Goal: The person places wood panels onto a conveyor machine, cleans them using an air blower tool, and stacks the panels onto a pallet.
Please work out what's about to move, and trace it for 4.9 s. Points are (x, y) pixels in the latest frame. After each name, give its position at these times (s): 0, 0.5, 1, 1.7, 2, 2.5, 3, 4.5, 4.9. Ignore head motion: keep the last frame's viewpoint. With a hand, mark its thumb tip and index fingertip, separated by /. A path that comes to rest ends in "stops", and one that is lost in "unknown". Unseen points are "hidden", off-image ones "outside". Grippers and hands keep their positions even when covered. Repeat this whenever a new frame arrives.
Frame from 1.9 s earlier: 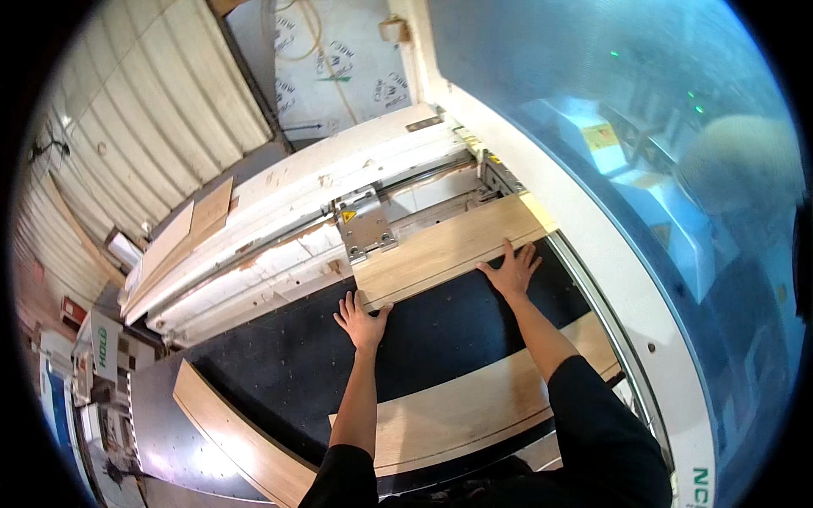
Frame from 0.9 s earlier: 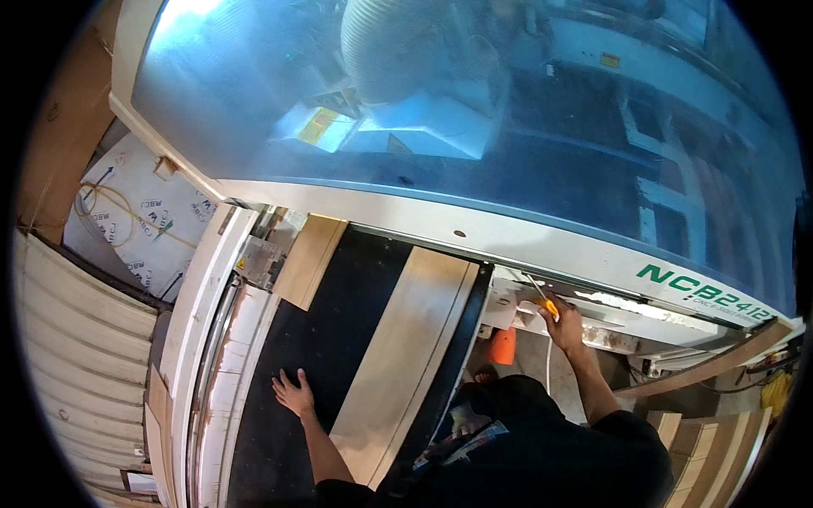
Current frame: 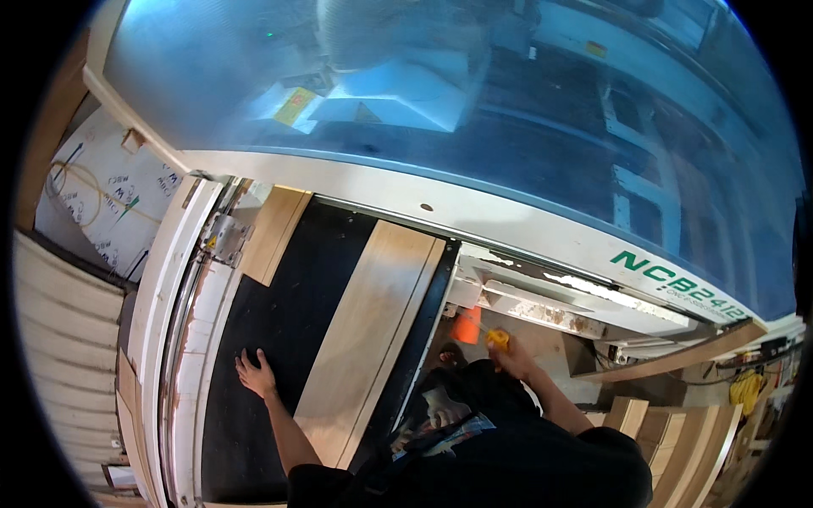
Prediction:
yellow air blower gun: (498, 339) (480, 360) (492, 371) (482, 398) (478, 408) (472, 424) (472, 417) (471, 431) (469, 423)
left hand: (259, 351)/(242, 350) (290, 352)/(266, 346) (431, 426)/(431, 420) (471, 452)/(479, 444) (470, 434)/(472, 423) (476, 436)/(477, 425) (475, 435)/(479, 427) (472, 441)/(474, 435) (469, 443)/(472, 434)
right hand: (489, 344)/(491, 346) (474, 375)/(481, 372) (489, 389)/(502, 375) (475, 427)/(476, 423) (490, 405)/(491, 400) (484, 426)/(487, 416) (483, 421)/(486, 410) (483, 429)/(487, 424) (483, 418)/(481, 414)

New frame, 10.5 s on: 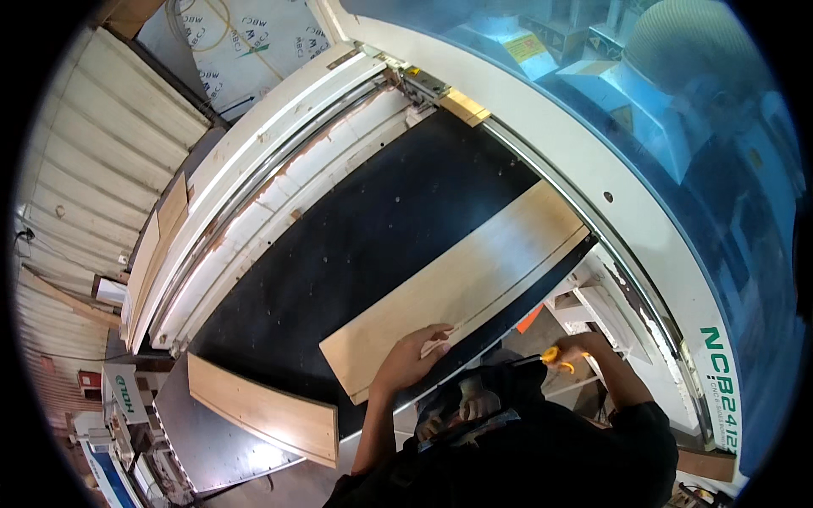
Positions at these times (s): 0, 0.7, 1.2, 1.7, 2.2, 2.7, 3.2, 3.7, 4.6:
grooved light wood panel: (466, 108) (466, 108) (388, 159) (390, 191) (363, 257) (371, 254) (361, 283) (288, 371) (251, 422)
grooved light wood panel: (460, 287) (460, 287) (460, 287) (460, 287) (460, 287) (460, 287) (460, 287) (460, 287) (423, 314)
yellow air blower gun: (551, 356) (527, 293) (556, 259) (565, 253) (617, 292) (617, 296) (617, 301) stops
left hand: (448, 347)/(451, 329) (417, 256)/(412, 229) (426, 167)/(408, 146) (414, 207)/(400, 188) (362, 276)/(340, 255) (323, 312)/(296, 307) (282, 341)/(268, 346) (281, 380)/(256, 381) (286, 408)/(267, 411)
right hand: (551, 369)/(557, 369) (517, 297)/(524, 292) (543, 262)/(547, 263) (552, 258)/(559, 257) (620, 282)/(636, 275) (485, 196)/(498, 177) (487, 177)/(500, 182) (416, 301)/(418, 289) (425, 344)/(423, 335)

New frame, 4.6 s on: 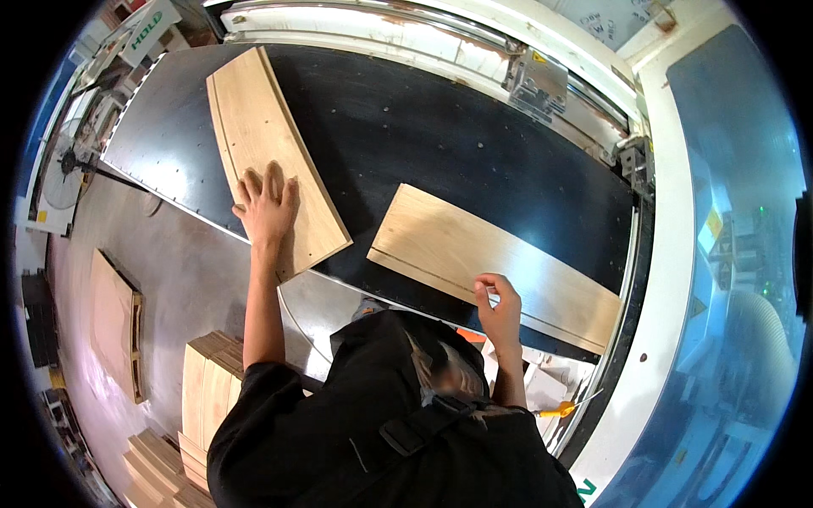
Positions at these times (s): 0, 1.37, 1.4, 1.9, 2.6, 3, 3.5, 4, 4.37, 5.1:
grooved light wood panel: (495, 267) (565, 156) (568, 156) (573, 164) (574, 163) (570, 167) (570, 166) (569, 165) (572, 166) (614, 189)
left hand: (292, 183)/(269, 165) (483, 148)/(492, 119) (485, 144)/(493, 116) (500, 150)/(505, 125) (508, 151)/(512, 122) (509, 154)/(493, 113) unknown
right hand: (477, 286)/(480, 278) (571, 190)/(586, 180) (573, 188)/(588, 179) (584, 193)/(610, 202) (586, 196)/(617, 202) (589, 198)/(619, 204) unknown

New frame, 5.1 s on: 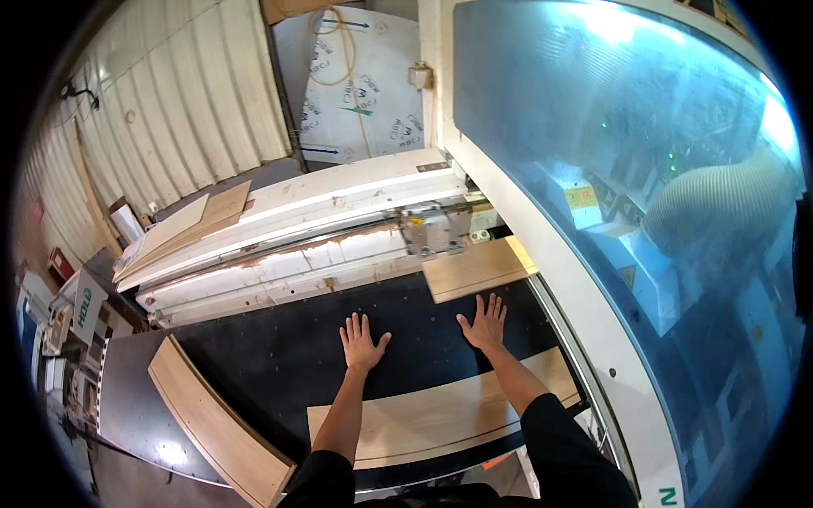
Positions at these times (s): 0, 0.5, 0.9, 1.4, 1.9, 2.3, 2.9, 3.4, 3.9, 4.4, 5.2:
yellow air blower gun: (586, 469) (586, 469) (586, 469) (589, 455) (587, 451) (584, 450) (590, 451) (587, 451) (595, 448) stops
left hand: (391, 336)/(364, 316) (391, 346)/(370, 326) (391, 342)/(371, 323) (410, 370)/(399, 349) (409, 381)/(400, 361) (408, 377)/(399, 357) (412, 379)/(405, 361) stops
right hand: (462, 316)/(484, 295) (461, 320)/(476, 303) (562, 429)/(567, 421) (577, 462)/(592, 456) (570, 455)/(581, 445) (568, 454)/(572, 453) (578, 455)/(583, 455) (573, 456)/(577, 457) (580, 453)/(593, 448) (577, 452)/(588, 444) (582, 454)/(592, 452)

